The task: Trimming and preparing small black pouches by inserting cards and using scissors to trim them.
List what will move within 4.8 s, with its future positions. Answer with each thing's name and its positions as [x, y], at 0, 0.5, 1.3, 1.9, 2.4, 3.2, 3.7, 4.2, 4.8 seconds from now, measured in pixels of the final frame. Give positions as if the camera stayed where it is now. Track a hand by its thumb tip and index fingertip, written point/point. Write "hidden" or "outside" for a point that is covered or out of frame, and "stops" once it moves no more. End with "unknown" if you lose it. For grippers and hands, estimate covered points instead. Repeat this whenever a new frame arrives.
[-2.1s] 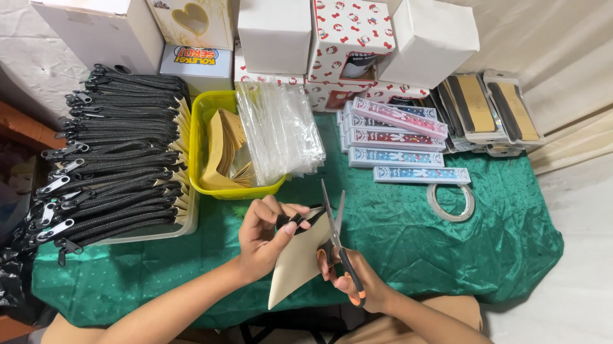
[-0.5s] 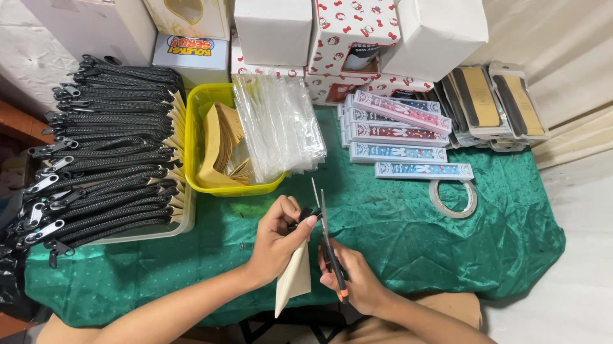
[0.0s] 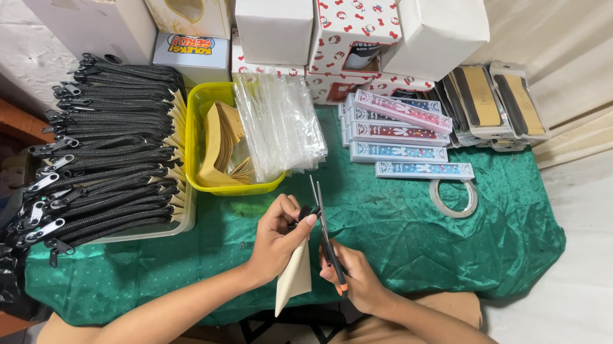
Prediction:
right hand: [321, 268]/[322, 266] [325, 273]/[322, 269] [324, 267]/[323, 270] [329, 267]/[324, 277] [325, 270]/[324, 273] [326, 270]/[323, 273] [327, 271]/[320, 272] [329, 267]/[316, 266] [334, 267]/[323, 275]

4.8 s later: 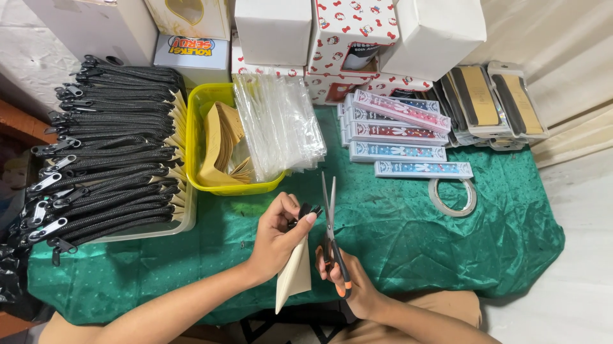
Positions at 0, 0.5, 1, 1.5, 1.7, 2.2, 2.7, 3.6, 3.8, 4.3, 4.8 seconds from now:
right hand: [334, 265]/[322, 273] [326, 268]/[313, 266] [334, 264]/[321, 271] [326, 260]/[315, 263] [337, 261]/[325, 268] [330, 270]/[321, 275] [336, 272]/[331, 280] [334, 271]/[321, 275] [325, 271]/[328, 282] [344, 257]/[329, 268] [330, 273]/[334, 282]

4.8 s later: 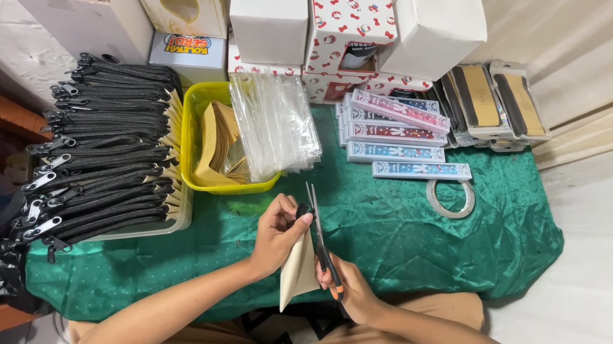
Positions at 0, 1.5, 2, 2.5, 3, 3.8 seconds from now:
cream pouch with black zipper: [298, 261] [302, 249] stops
left hand: [308, 216]/[291, 222] [305, 205]/[295, 208] [307, 207]/[297, 211] [305, 208]/[294, 213] stops
right hand: [324, 274]/[328, 283] [321, 259]/[320, 272] [319, 268]/[319, 270] [319, 268]/[318, 271] [317, 266]/[322, 274] [317, 269]/[313, 267]

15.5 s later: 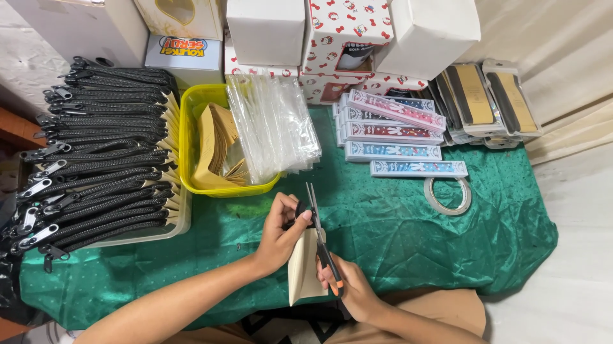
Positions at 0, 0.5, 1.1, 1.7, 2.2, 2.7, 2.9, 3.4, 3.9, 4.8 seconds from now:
left hand: [307, 212]/[297, 215] [307, 212]/[296, 215] [308, 212]/[298, 215] [309, 214]/[299, 218] [310, 214]/[300, 219] [309, 214]/[299, 218] [310, 214]/[299, 218] [309, 214]/[299, 217] [308, 214]/[298, 217] [294, 205]/[289, 208]

